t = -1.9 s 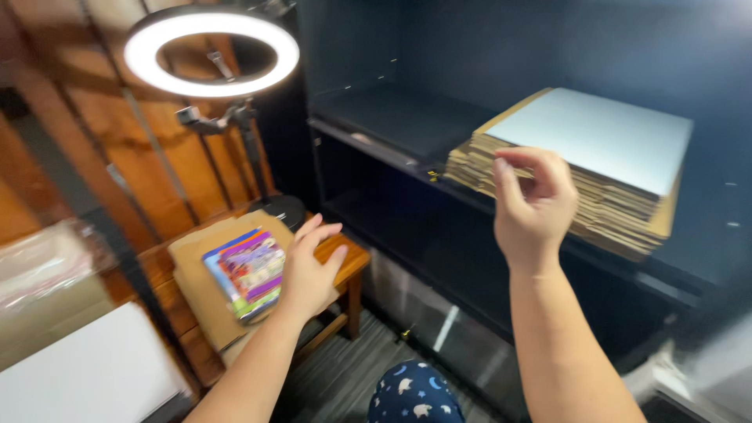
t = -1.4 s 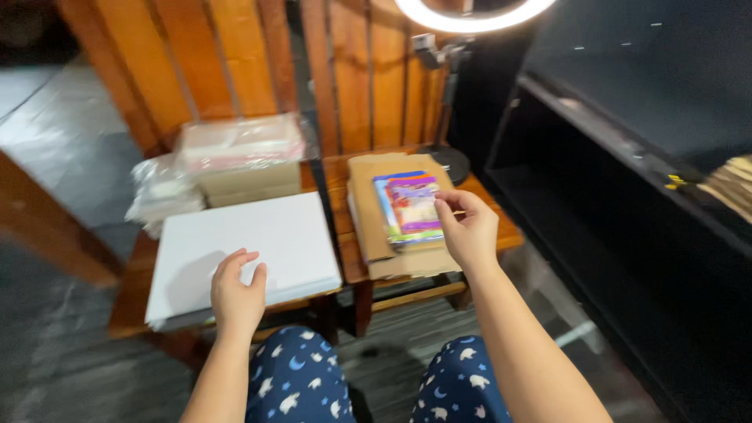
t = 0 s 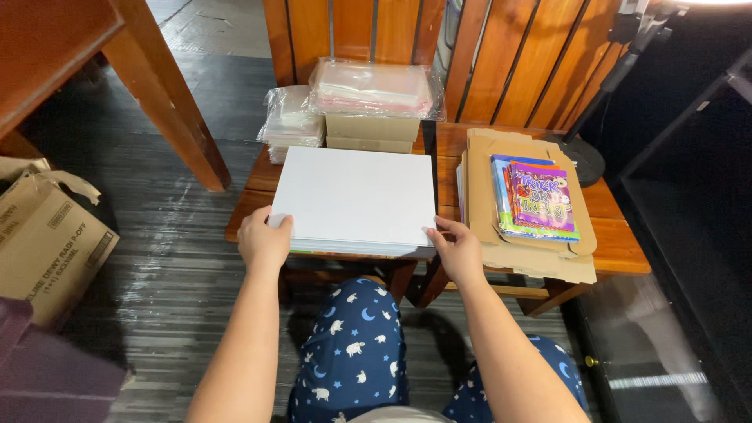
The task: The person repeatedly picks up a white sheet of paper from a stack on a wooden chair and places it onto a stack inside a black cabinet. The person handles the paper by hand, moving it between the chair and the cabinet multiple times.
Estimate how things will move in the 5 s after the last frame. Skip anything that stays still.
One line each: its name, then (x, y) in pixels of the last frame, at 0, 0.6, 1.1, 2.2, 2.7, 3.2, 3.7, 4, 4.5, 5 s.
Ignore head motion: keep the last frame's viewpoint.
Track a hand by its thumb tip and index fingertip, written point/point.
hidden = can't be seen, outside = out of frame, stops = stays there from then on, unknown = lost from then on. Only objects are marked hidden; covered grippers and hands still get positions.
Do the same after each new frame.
white sheet of paper: (356, 196) (355, 195) (356, 195) (354, 191) (358, 193) (372, 200) (394, 219) (390, 220) (391, 218) (388, 234)
left hand: (291, 218)/(269, 211) (265, 219)/(268, 213) (271, 213)/(274, 211) (346, 242)/(339, 231) (391, 242)/(399, 242) (373, 245)/(376, 248) (348, 241)/(346, 239) (348, 255)/(340, 244) (354, 260)/(346, 253) (326, 264)/(318, 251)
right hand: (428, 230)/(436, 218) (429, 231)/(437, 219) (430, 231)/(438, 219) (445, 224)/(446, 221) (433, 226)/(436, 222) (442, 249)/(444, 245) (385, 305)/(389, 304) (419, 283)/(417, 280) (463, 229)/(460, 220) (451, 264)/(445, 236)

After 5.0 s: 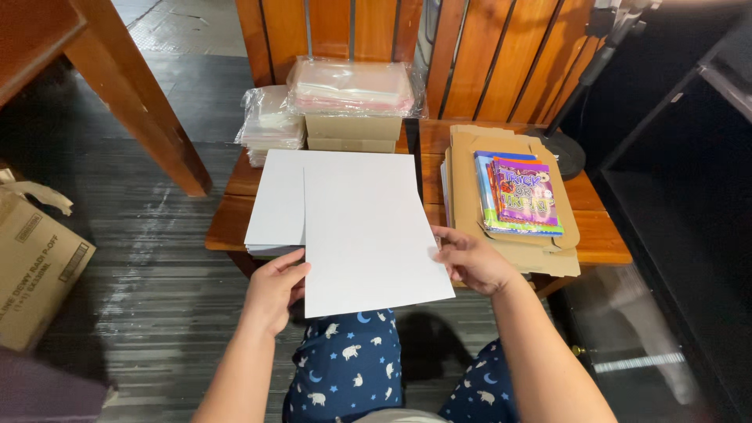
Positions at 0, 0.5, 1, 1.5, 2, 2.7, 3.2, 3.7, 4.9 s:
white sheet of paper: (370, 233) (370, 231) (511, 217) outside outside outside outside outside outside
left hand: (309, 266)/(301, 253) (314, 258)/(306, 236) (428, 226)/(428, 203) (689, 224)/(724, 146) outside outside outside outside outside
right hand: (435, 260)/(429, 232) (432, 251)/(433, 228) (586, 270)/(593, 238) outside outside unknown

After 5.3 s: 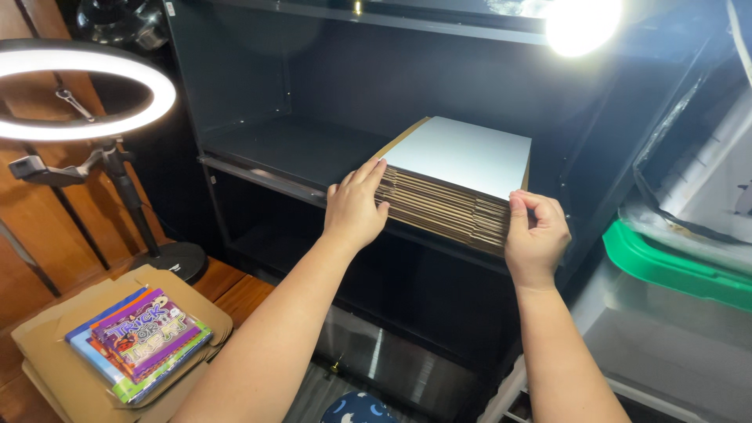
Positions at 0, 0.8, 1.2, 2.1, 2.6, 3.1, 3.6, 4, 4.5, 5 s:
left hand: (386, 205)/(383, 163) (210, 355)/(202, 333) outside outside outside outside outside outside outside outside
right hand: (514, 197)/(515, 196) (327, 256)/(323, 255) (151, 351)/(144, 349) outside outside outside outside outside outside outside

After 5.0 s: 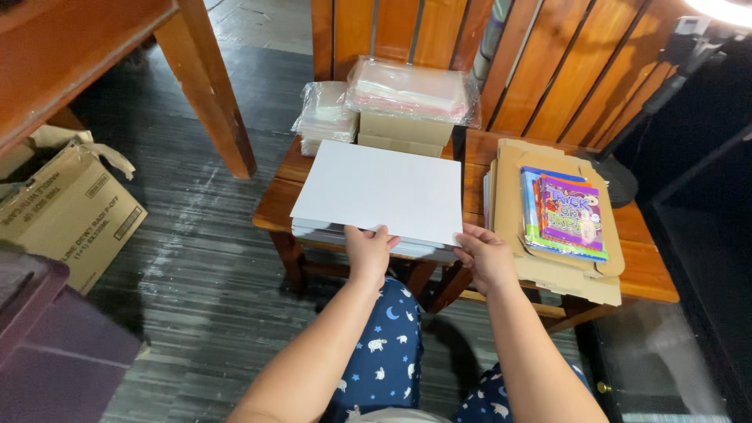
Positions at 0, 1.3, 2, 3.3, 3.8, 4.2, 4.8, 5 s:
white sheet of paper: (382, 190) (426, 231) (431, 218) outside outside hidden hidden hidden
left hand: (382, 227)/(365, 228) (372, 224)/(366, 216) (375, 221)/(370, 211) (630, 205)/(644, 195) outside outside outside outside
right hand: (457, 235)/(463, 226) (487, 278)/(489, 266) (486, 244)/(488, 235) outside outside unknown

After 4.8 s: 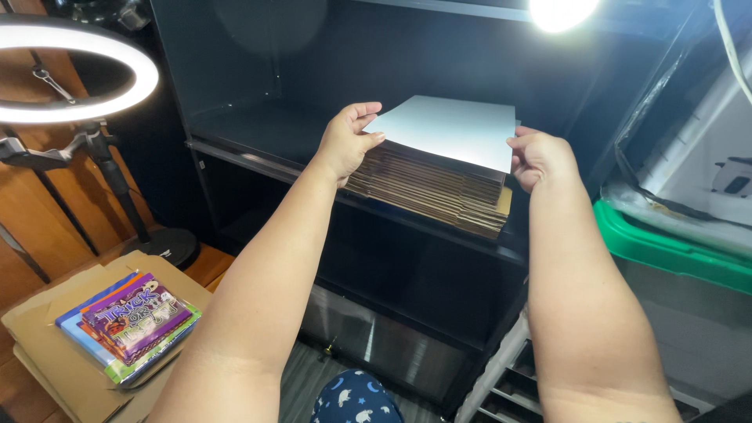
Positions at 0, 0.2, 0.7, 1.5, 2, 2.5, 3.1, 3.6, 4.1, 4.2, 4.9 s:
left hand: (383, 137)/(378, 102) (382, 140)/(380, 105) (383, 146)/(383, 121) (381, 147)/(382, 130) (384, 150)/(383, 134) (369, 152)/(376, 143) (374, 183)/(374, 142) (378, 197)/(371, 147) (194, 320)/(182, 294) (113, 369)/(100, 351) outside
right hand: (502, 141)/(515, 131) (499, 148)/(512, 137) (503, 152)/(513, 143) (508, 156)/(519, 139) (505, 155)/(520, 141) (499, 165)/(495, 156) (497, 183)/(499, 175) (502, 194)/(503, 178) (387, 216)/(384, 214) (348, 233)/(346, 233) outside

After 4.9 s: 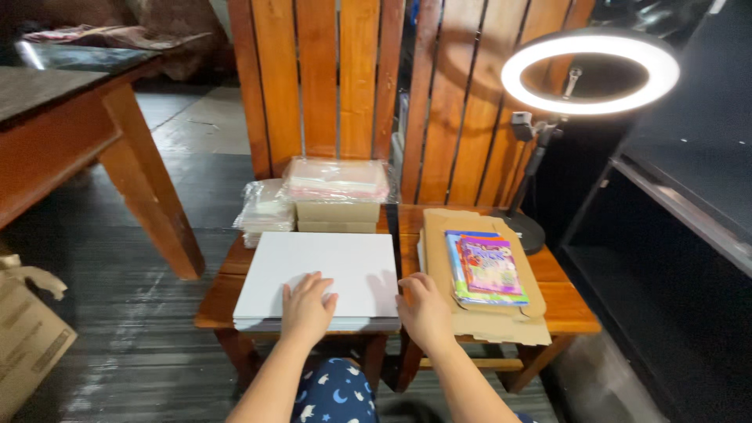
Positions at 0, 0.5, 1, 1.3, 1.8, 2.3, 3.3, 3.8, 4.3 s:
white sheet of paper: (321, 274) (321, 274) (321, 274) (321, 274) (321, 274) (322, 264) (345, 293) (355, 282) (355, 280)
left hand: (335, 296)/(332, 283) (348, 311)/(334, 280) (351, 314)/(333, 280) (350, 314)/(332, 281) (347, 310)/(335, 288) (327, 294)/(336, 300) (322, 322)/(322, 327) (309, 289)/(303, 283) (302, 292)/(296, 286)
right hand: (399, 297)/(401, 285) (372, 318)/(386, 284) (371, 314)/(386, 284) (370, 314)/(386, 285) (373, 308)/(380, 292) (377, 291)/(383, 288) (421, 281)/(429, 279) (414, 313)/(415, 292) (407, 304)/(413, 289)

